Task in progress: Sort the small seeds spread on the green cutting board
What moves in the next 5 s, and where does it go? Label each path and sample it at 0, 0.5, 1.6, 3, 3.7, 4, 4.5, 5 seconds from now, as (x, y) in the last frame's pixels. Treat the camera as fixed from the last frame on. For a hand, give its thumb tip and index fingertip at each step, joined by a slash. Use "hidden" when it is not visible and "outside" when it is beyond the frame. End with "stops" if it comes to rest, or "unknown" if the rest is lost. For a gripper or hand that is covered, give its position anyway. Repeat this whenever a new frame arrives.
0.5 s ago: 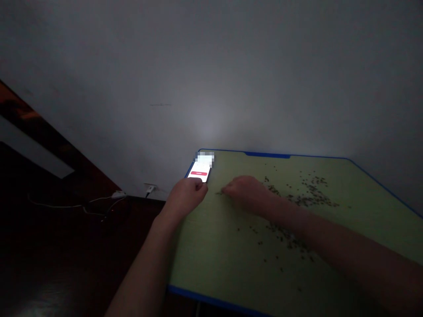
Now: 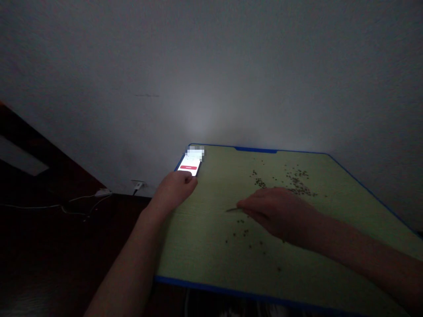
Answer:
clear plastic scraper: (235, 211) (278, 237) (272, 231) (231, 233) (250, 250) (248, 230) (216, 236) (213, 276)
right hand: (252, 211)/(240, 214) (286, 240)/(275, 234) (268, 210)/(260, 208) (233, 222)/(226, 223) (258, 246)/(251, 241) (251, 222)/(247, 217) (218, 226)/(226, 227) (215, 265)/(224, 264)

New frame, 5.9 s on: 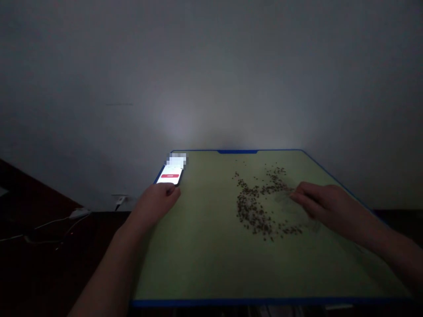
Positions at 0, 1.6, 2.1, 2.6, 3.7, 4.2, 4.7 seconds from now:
clear plastic scraper: (291, 203) (248, 175) (270, 205) (247, 200) hidden hidden (279, 244)
pile of small dark seeds: (259, 207) (254, 200) (265, 208) (261, 211) (270, 216) stops
right hand: (287, 198)/(299, 210) (257, 176)/(254, 178) (283, 200)/(276, 204) (261, 201)/(255, 206) unknown

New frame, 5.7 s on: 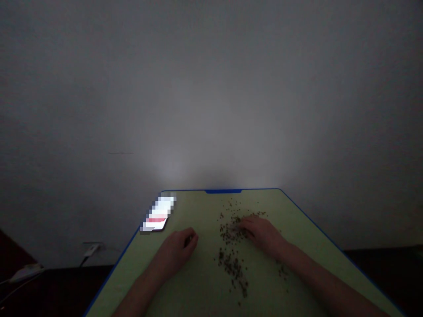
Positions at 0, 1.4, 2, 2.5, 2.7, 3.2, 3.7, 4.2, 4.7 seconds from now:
clear plastic scraper: (239, 229) (235, 186) (228, 188) (226, 189) (225, 190) (240, 185) (244, 200) (218, 200) (204, 210)
pile of small dark seeds: (240, 247) (238, 238) stops
left hand: (197, 236)/(191, 247) (196, 238)/(192, 250) (195, 240)/(190, 253) (193, 239)/(190, 253) (193, 240)/(189, 254) (194, 240)/(190, 253) (194, 239)/(192, 251) (190, 239)/(189, 249) (187, 234)/(184, 244)
right hand: (248, 230)/(239, 232) (234, 189)/(234, 186) (229, 188)/(228, 184) (226, 190)/(226, 188) (225, 190)/(224, 188) (239, 187)/(239, 185) (245, 199)/(246, 197) (218, 198)/(218, 194) (203, 206)/(203, 203)

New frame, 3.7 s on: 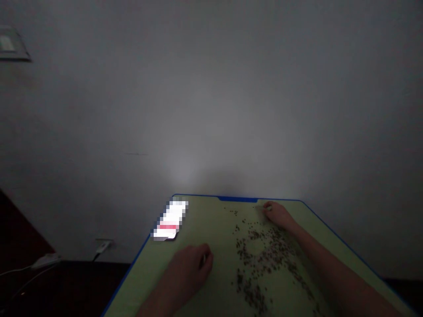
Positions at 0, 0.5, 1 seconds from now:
clear plastic scraper: (262, 210) (233, 208) (218, 218)
left hand: (210, 254)/(207, 267) (206, 253)/(204, 264) (202, 247)/(199, 257)
right hand: (262, 209)/(263, 206) (233, 206)/(233, 201) (217, 213)/(216, 210)

